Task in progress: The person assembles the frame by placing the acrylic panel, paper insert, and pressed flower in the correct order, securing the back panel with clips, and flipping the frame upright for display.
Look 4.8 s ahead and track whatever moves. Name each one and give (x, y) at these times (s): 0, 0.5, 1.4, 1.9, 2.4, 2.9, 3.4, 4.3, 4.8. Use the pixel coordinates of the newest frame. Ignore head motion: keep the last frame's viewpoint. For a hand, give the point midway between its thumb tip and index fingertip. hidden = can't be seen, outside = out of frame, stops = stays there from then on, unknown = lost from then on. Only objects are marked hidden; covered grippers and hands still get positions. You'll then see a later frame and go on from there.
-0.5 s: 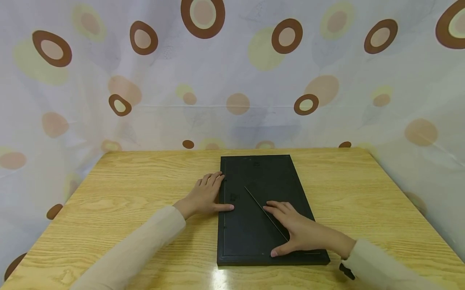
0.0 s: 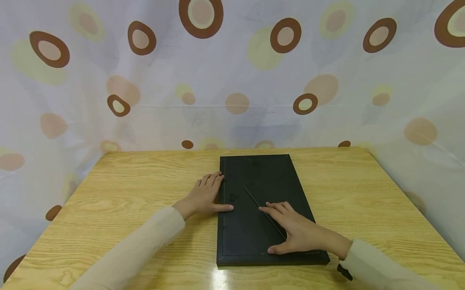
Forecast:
right hand: (267, 223) (266, 223) (278, 199) (298, 194) (303, 199) unknown

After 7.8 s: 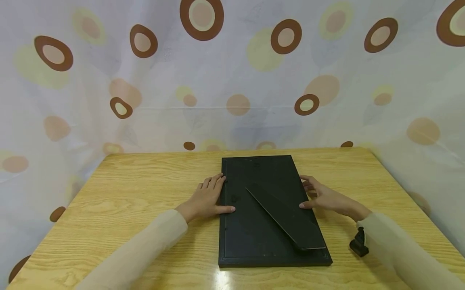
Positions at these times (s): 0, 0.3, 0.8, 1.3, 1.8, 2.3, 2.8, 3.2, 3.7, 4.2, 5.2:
right hand: (302, 187) (298, 184) (298, 184) (298, 184) (298, 183) (298, 184) (296, 185) (296, 185) (296, 185) (295, 186) (282, 167)

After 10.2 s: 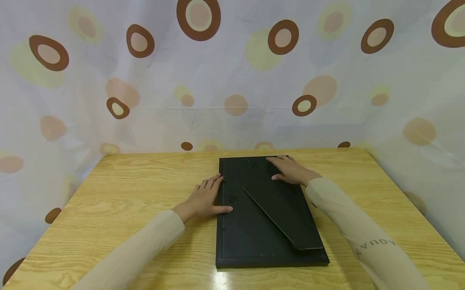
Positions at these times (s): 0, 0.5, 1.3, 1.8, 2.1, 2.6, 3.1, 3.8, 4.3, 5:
black picture frame with kickstand: (262, 205) (262, 205) (262, 205) (262, 205) (262, 204) (262, 196) (261, 176) (255, 152) (254, 144) (253, 147)
right hand: (272, 167) (273, 166) (291, 174) (292, 179) (292, 179) (294, 168) (299, 153) (301, 135) stops

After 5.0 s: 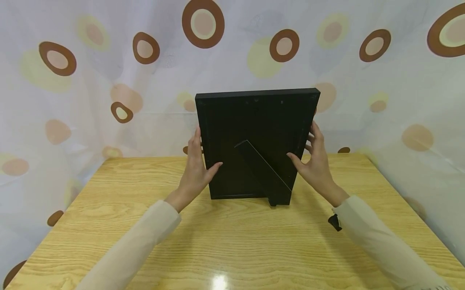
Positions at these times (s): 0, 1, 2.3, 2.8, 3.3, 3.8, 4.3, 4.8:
left hand: (217, 146) (217, 146) (217, 146) (217, 146) (217, 146) (217, 147) (217, 149) (217, 158)
right hand: (302, 138) (278, 171) (280, 184) (280, 187) (277, 186) (282, 183) (280, 191) (279, 199)

